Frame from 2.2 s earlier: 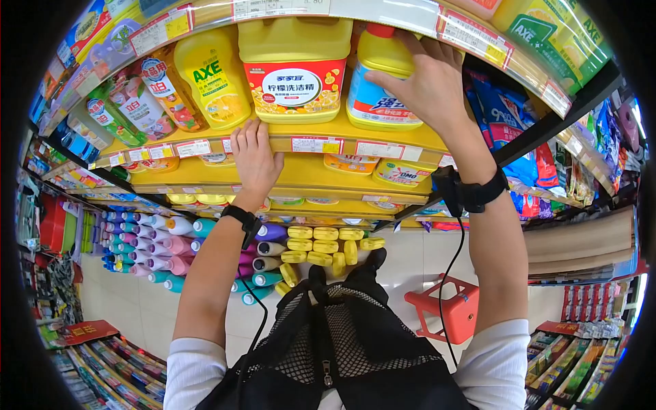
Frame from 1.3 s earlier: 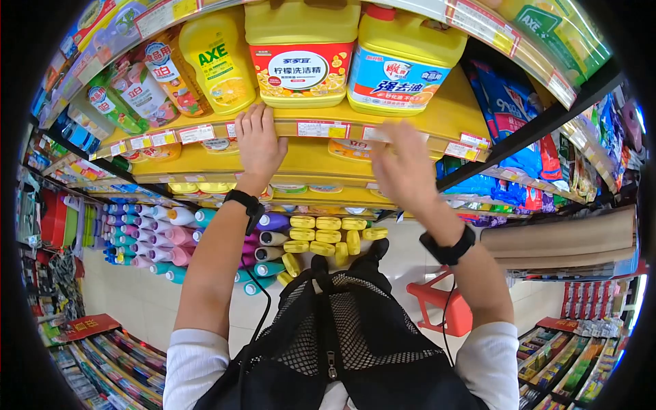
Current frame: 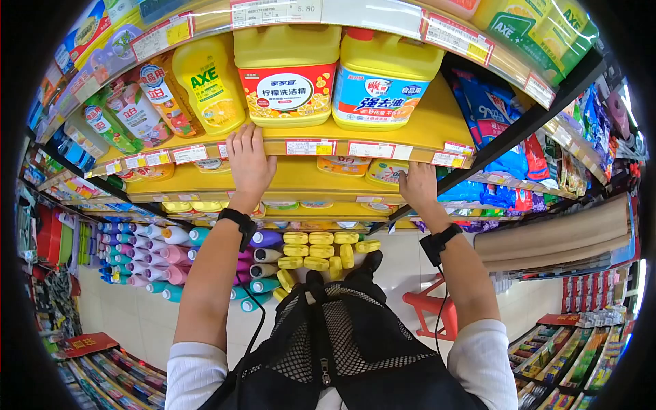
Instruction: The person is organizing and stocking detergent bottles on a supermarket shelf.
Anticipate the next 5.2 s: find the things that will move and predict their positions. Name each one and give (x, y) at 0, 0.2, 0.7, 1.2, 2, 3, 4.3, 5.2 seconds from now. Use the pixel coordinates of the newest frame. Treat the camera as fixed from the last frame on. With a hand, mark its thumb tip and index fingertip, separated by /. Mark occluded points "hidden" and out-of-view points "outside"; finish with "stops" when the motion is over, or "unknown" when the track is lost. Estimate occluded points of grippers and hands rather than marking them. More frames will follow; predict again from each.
yellow OMO detergent jug: (387, 173) (387, 173) (387, 171) (387, 172) (399, 172) (399, 185) (468, 121) (446, 102)
right hand: (403, 175)/(408, 155) (394, 173)/(404, 154) (383, 167)/(397, 141) (385, 168)/(398, 142) (389, 181)/(396, 160) (396, 197)/(396, 183) (474, 145)/(482, 120) (452, 101)/(464, 63)

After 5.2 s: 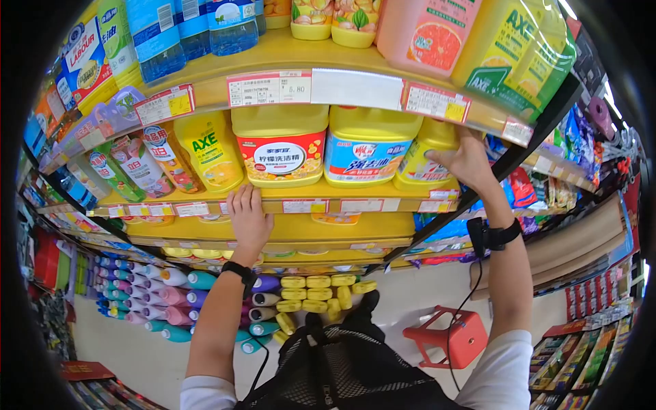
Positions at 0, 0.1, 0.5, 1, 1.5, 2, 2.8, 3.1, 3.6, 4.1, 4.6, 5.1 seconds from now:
yellow detergent jug with red label: (281, 147) (281, 147) (281, 147) (281, 147) (281, 147) (290, 145) (273, 182) (266, 194) (271, 265) (271, 230) (288, 219) (292, 216)
left hand: (266, 210)/(257, 188) (265, 210)/(256, 187) (269, 210)/(258, 187) (275, 215)/(263, 189) (307, 134)/(288, 92) (323, 134)/(300, 84) (292, 217)/(298, 179) (269, 241)/(270, 230) (269, 309)/(272, 295) (273, 252)/(279, 238) (281, 226)/(285, 212) (292, 200)/(294, 191)
right hand: (435, 153)/(445, 115) (434, 153)/(448, 117) (485, 153)/(494, 142) (475, 125)/(503, 104) (489, 126)/(495, 100) (492, 127)/(498, 98) (500, 129)/(506, 106) (490, 127)/(504, 105) (481, 123)/(504, 103) (488, 129)/(504, 104) stops

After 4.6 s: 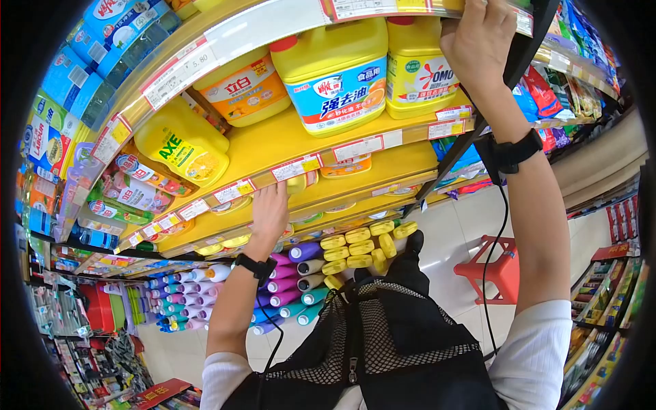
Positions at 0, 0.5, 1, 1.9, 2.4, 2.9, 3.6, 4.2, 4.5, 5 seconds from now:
yellow detergent jug with red label: (292, 184) (298, 180) (296, 183) (307, 180) (351, 166) (364, 163) (358, 166) stops
yellow detergent jug with blue label: (333, 79) (333, 79) (333, 79) (333, 79) (333, 79) (333, 79) (333, 79) (333, 79) (311, 85) (270, 102)
yellow OMO detergent jug: (421, 70) (421, 70) (421, 70) (421, 70) (421, 70) (421, 70) (428, 69) (423, 65) (404, 68) (366, 71)
yellow detergent jug with orange label: (345, 166) (345, 166) (345, 166) (345, 166) (403, 154) (413, 152) (405, 154) stops
left hand: (284, 195)/(282, 180) (290, 164)/(291, 154) (271, 180)/(263, 173) (277, 184)/(276, 183) (333, 160)/(323, 155) (354, 157)/(342, 155) (278, 169)/(257, 155) (286, 174)/(257, 160) stops
right hand: (472, 22)/outside (470, 20)/outside (462, 20)/outside (456, 25)/outside (457, 29)/outside (459, 35)/outside (459, 94)/(477, 73) (433, 81)/(436, 76) (414, 86)/(421, 78) (370, 97)/(392, 80)

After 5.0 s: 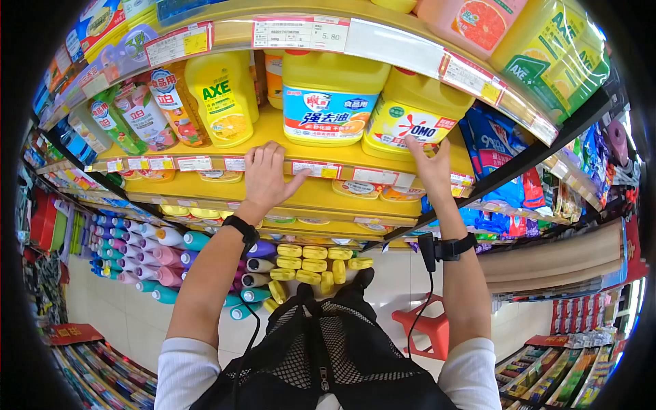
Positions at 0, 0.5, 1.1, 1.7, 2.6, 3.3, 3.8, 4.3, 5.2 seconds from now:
yellow detergent jug with blue label: (330, 100) (309, 98) stops
yellow OMO detergent jug: (414, 116) (400, 113) stops
yellow detergent jug with orange label: (402, 193) (402, 193) (402, 193) (402, 193) (402, 193) (403, 195) (404, 196) (410, 210) (429, 238)
right hand: (408, 138)/(427, 132) (407, 153)/(417, 134) (428, 150)/(429, 151) (430, 154)/(428, 155) (412, 212)/(412, 204) (419, 190)/(423, 179) (430, 190)/(431, 180) (433, 227)/(431, 216) (452, 268)/(459, 258)

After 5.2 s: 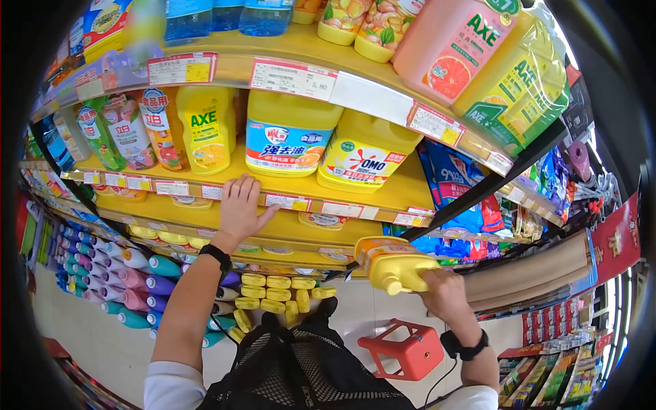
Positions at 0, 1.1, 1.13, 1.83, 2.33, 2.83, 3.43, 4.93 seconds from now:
yellow detergent jug with blue label: (290, 136) (290, 136) (290, 136) (290, 136) (290, 136) (290, 136) (290, 136) (298, 161)
yellow detergent jug with orange label: (395, 264) (432, 181) (431, 180) (429, 171) stops
left hand: (275, 205)/(257, 181) (273, 206)/(259, 180) (273, 206)/(259, 180) (276, 204)/(260, 180) (275, 204)/(260, 179) (275, 205)/(260, 180) (277, 205)/(262, 182) (311, 190)/(337, 145)
right hand: (417, 290)/(423, 281) (462, 199)/(473, 178) (462, 198)/(472, 175) (466, 150)/(471, 142) (455, 137)/(467, 125) (461, 141)/(469, 134) (403, 222)/(420, 209) (402, 223)/(420, 208)

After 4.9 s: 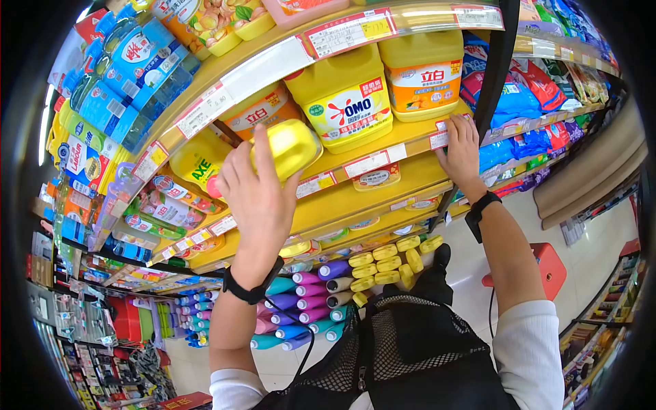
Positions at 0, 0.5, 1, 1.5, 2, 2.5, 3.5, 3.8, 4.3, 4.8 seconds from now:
yellow detergent jug with red label: (376, 178) (376, 178) (376, 178) (376, 178) (376, 178) (376, 178) (376, 178) (385, 177) (402, 170) (416, 165)
yellow detergent jug with blue label: (272, 156) (267, 214) (309, 254) (308, 217) (326, 199) (328, 196) (335, 196) (340, 195) (358, 187) (376, 180)
left hand: (293, 173)/(264, 130) (264, 253)/(236, 233) (310, 277)/(301, 256) (315, 235)/(305, 218) (323, 209)/(310, 188) (322, 191)/(315, 180) (306, 184)/(299, 179) (312, 183)/(303, 178) (338, 178)/(326, 171) (352, 173)/(345, 170)

